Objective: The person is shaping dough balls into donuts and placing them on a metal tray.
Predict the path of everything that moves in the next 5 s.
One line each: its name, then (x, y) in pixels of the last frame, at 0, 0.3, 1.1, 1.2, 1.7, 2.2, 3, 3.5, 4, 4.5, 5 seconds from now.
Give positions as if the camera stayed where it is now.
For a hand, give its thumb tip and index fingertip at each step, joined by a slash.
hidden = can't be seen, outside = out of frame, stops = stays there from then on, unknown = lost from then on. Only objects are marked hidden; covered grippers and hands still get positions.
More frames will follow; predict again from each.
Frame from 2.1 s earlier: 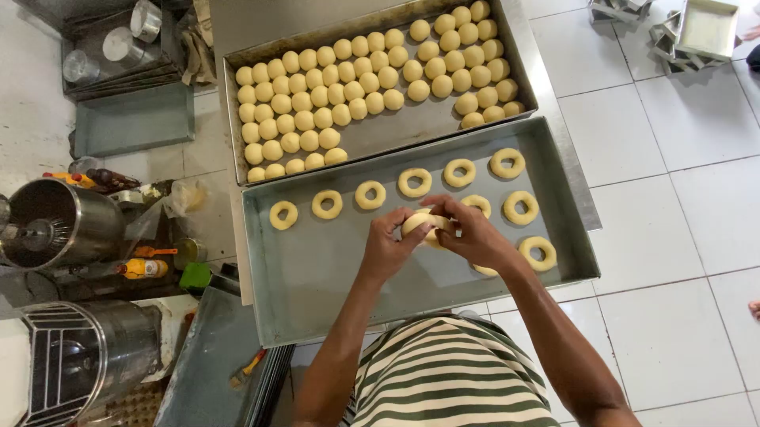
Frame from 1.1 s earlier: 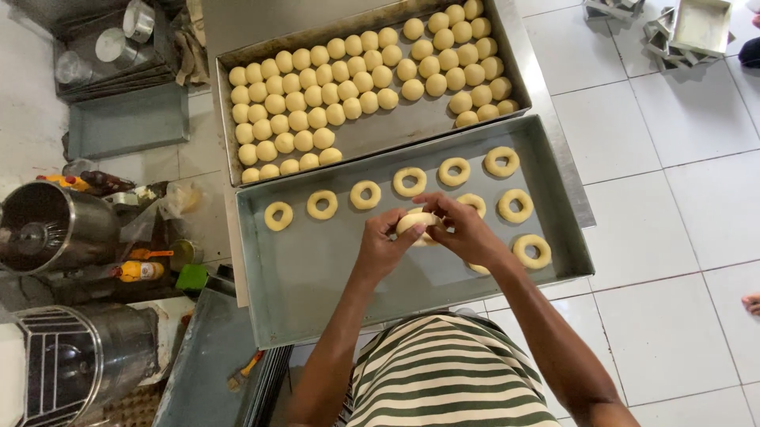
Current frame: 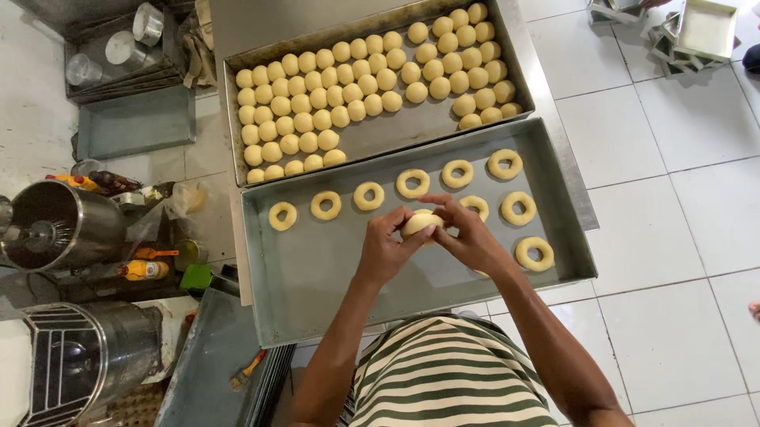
left hand: (433, 228)/(419, 226) (423, 225)/(417, 224) (409, 227)/(414, 226) (409, 220)/(420, 212) (417, 228)/(413, 231) (430, 234)/(431, 229) (435, 239)/(424, 225) (426, 224)/(411, 224) (431, 237)/(419, 221) (424, 231)/(411, 232) (430, 231)/(424, 226)
right hand: (430, 230)/(422, 199) (430, 230)/(424, 193) (430, 233)/(420, 194) (427, 236)/(416, 195) (433, 231)/(420, 193) (426, 240)/(406, 207) (427, 236)/(409, 202) (418, 238)/(415, 229) (428, 240)/(419, 223) (428, 227)/(425, 218) (427, 235)/(419, 204)

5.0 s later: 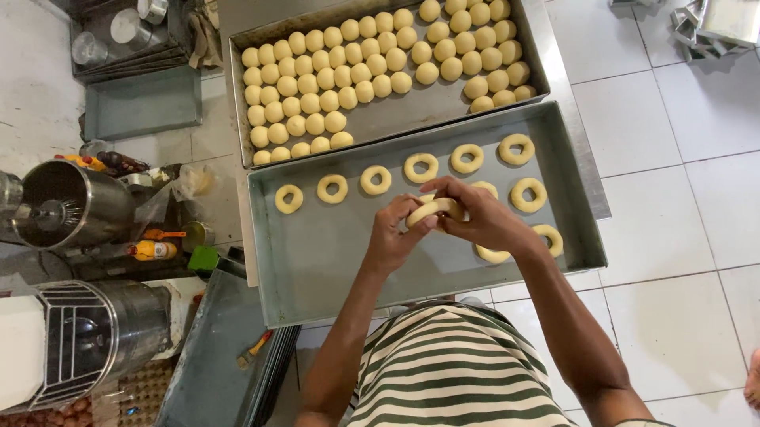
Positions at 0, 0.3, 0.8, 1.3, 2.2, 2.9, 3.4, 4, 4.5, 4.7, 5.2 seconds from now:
pale yellow dough ring: (433, 211) (429, 212) (432, 213) (435, 215) (438, 214) (440, 223) (441, 249) stops
left hand: (436, 220)/(430, 215) (428, 223)/(425, 225) (437, 216)/(432, 217) (413, 214)/(429, 196) (428, 213)/(435, 208) (414, 199)/(434, 205) (414, 217)/(430, 230) (428, 232)/(436, 235) (428, 233)/(431, 230) (423, 231)/(431, 224) (421, 229)/(429, 225)
right hand: (432, 224)/(425, 192) (438, 214)/(429, 192) (436, 220)/(422, 191) (439, 220)/(427, 185) (444, 222)/(431, 181) (455, 209)/(445, 211) (468, 216)/(447, 234) (465, 249)/(453, 236) (464, 248)/(457, 228) (464, 238)/(454, 225) (467, 239)/(454, 227)

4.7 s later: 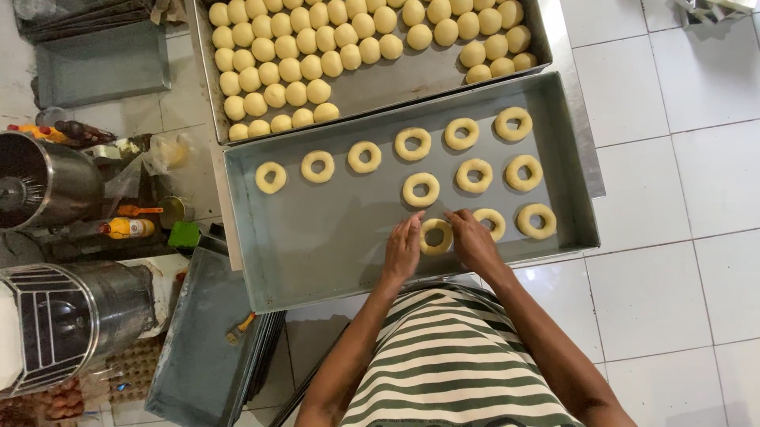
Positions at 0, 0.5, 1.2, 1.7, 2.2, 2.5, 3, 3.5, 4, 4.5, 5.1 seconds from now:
pale yellow dough piece: (325, 113) (325, 113) (325, 113) (325, 113) (317, 103) (344, 89) (379, 156) (390, 193) (392, 202) (393, 206) (396, 208)
left hand: (414, 221)/(422, 213) (412, 218)/(420, 213) (392, 218)/(405, 213) (354, 227)/(372, 222) (335, 221)/(356, 216) (345, 211)/(359, 206) (368, 185)/(363, 167) (391, 206)/(371, 179) (395, 212)/(378, 186) (398, 214)/(390, 191) (398, 215)/(394, 198)
right hand: (456, 227)/(446, 213) (459, 227)/(445, 214) (417, 186)/(413, 179) (339, 112)/(351, 110) (317, 106)/(325, 92) (347, 89)/(357, 76) (391, 160)/(382, 144) (401, 207)/(396, 184) (405, 211)/(405, 178) (403, 214)/(399, 192) (407, 217)/(402, 202)

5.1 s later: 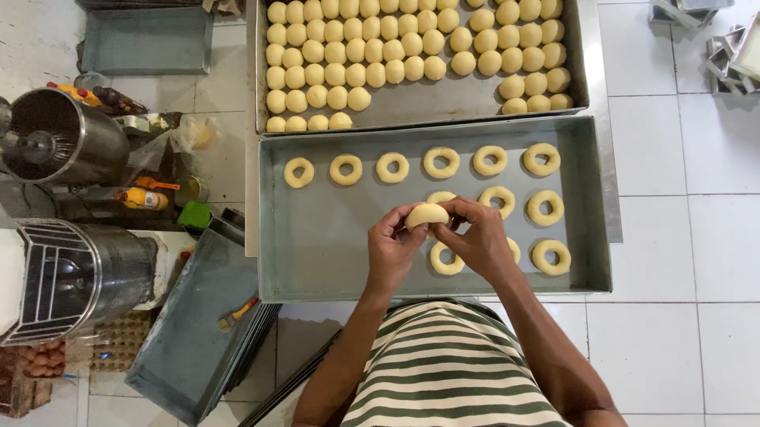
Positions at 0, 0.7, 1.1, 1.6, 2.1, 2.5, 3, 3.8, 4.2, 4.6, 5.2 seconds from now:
pale yellow dough piece: (427, 216) (425, 215) (428, 214) (426, 220) (420, 228) (404, 227) (395, 229) (390, 229) (395, 233) (385, 228) (385, 235)
left hand: (425, 223)/(424, 206) (419, 215)/(412, 212) (437, 223)/(434, 218) (441, 220)/(442, 197) (412, 223)/(416, 214) (403, 226)/(398, 234) (400, 227)/(401, 219) (392, 230)/(383, 236) (383, 232)/(392, 215) (384, 230)/(380, 238) (393, 234)/(400, 224)
right hand: (435, 226)/(432, 211) (430, 229)/(427, 218) (431, 228)/(420, 190) (425, 228)/(414, 205) (421, 226)/(410, 204) (412, 226)/(400, 203) (406, 240)/(380, 220) (397, 235)/(378, 211) (391, 237)/(373, 212) (394, 237)/(383, 213) (386, 240)/(373, 220)

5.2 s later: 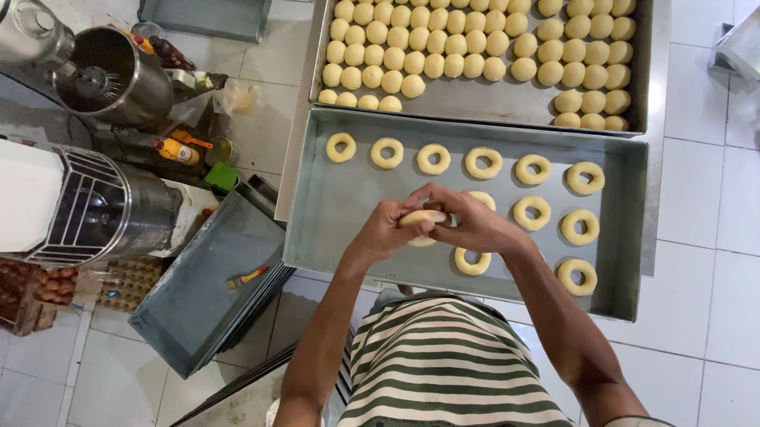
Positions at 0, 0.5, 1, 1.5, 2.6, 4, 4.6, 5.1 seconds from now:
pale yellow dough piece: (422, 223) (423, 209) (418, 211) (418, 217) (419, 217) (412, 213) (404, 203) (406, 200)
left hand: (431, 224)/(436, 216) (409, 216)/(414, 222) (417, 212)/(409, 219) (420, 220)/(422, 212) (424, 213)/(434, 201) (392, 198)/(405, 191) (413, 201)/(399, 200) (411, 202)/(409, 198)
right hand: (421, 229)/(412, 207) (430, 212)/(426, 185) (430, 216)/(420, 189) (418, 231)/(405, 201) (427, 228)/(402, 199) (415, 208)/(403, 180) (414, 204)/(405, 182) (413, 211)/(390, 176)

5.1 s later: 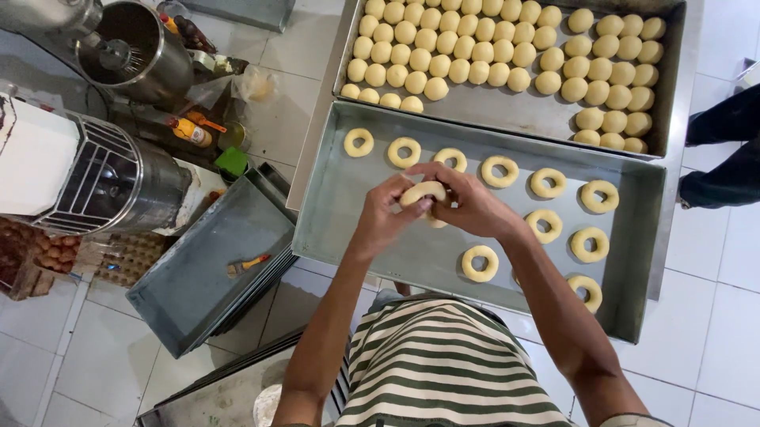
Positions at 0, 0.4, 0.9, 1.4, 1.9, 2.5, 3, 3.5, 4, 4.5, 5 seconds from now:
left hand: (429, 200)/(427, 195) (418, 192)/(422, 192) (424, 196)/(413, 202) (432, 200)/(424, 205) (436, 212)/(431, 197) (407, 188)/(426, 184) (427, 199)/(417, 202) (434, 189)/(429, 192) (415, 181)/(424, 172) (425, 197)/(414, 202) (440, 210)/(436, 207)
right hand: (429, 209)/(410, 172) (438, 198)/(426, 166) (438, 198)/(423, 160) (430, 213)/(414, 169) (424, 217)/(409, 181) (429, 208)/(415, 167) (434, 200)/(420, 161) (438, 205)/(419, 159) (435, 195)/(425, 149) (440, 195)/(425, 151) (442, 216)/(414, 175)

